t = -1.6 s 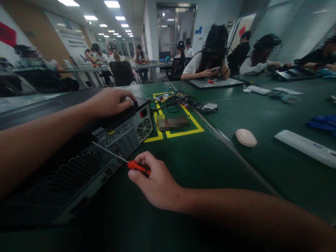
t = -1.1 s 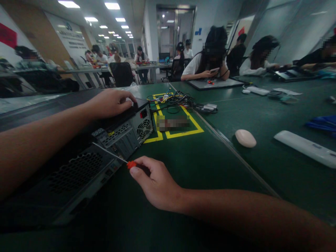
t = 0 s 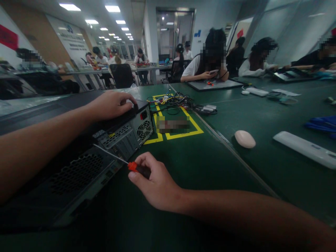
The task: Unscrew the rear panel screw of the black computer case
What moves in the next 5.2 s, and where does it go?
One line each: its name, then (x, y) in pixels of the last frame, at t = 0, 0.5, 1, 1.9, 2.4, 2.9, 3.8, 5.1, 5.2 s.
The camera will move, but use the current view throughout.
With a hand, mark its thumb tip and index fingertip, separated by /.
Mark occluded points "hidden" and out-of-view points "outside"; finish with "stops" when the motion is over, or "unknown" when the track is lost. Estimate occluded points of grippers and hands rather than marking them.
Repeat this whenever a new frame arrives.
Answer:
right hand: (127, 175)/(133, 168) (127, 174)/(133, 169) (130, 168)/(131, 172) (129, 176)/(134, 170) (128, 175)/(134, 169) (128, 172)/(132, 171) (128, 173)/(135, 168) (129, 167)/(130, 173) (127, 171)/(130, 168)

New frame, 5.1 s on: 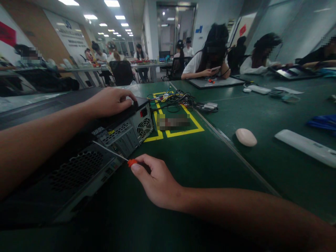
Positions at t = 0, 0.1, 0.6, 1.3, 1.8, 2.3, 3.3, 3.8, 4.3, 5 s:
right hand: (129, 165)/(130, 170) (127, 168)/(130, 166) (127, 173)/(133, 167) (129, 175)/(136, 168) (130, 168)/(131, 168) (131, 170)/(135, 165) (125, 173)/(134, 164) (126, 172)/(132, 169) (128, 167)/(130, 170) (127, 172)/(133, 166)

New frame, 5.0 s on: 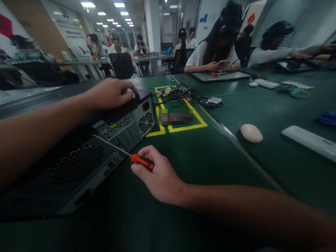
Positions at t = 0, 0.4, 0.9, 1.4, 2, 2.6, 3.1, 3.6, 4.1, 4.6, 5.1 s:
right hand: (130, 166)/(136, 160) (130, 165)/(136, 161) (130, 163)/(134, 164) (127, 171)/(136, 161) (128, 168)/(135, 162) (129, 166)/(132, 167) (129, 170)/(135, 162) (129, 169)/(134, 163) (129, 167)/(134, 162) (133, 161)/(132, 166) (130, 167)/(136, 161)

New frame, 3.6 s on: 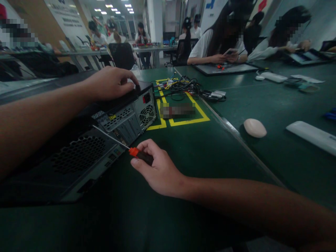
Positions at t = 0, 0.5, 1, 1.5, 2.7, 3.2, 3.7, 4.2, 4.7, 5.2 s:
right hand: (130, 161)/(135, 155) (130, 159)/(135, 155) (134, 153)/(132, 158) (131, 159)/(137, 154) (132, 153)/(132, 157) (128, 160)/(136, 153) (129, 159)/(136, 153) (132, 154)/(134, 159) (130, 161)/(135, 155) (129, 161)/(134, 154)

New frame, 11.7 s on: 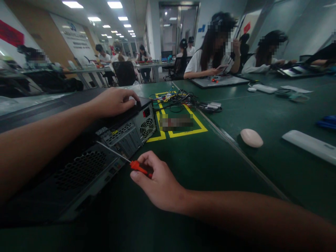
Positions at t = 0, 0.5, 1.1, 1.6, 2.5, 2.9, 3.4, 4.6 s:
right hand: (130, 174)/(136, 168) (132, 171)/(136, 169) (134, 174)/(140, 165) (136, 165)/(134, 172) (130, 175)/(138, 171) (133, 169)/(136, 175) (131, 177)/(141, 170) (131, 171)/(134, 171)

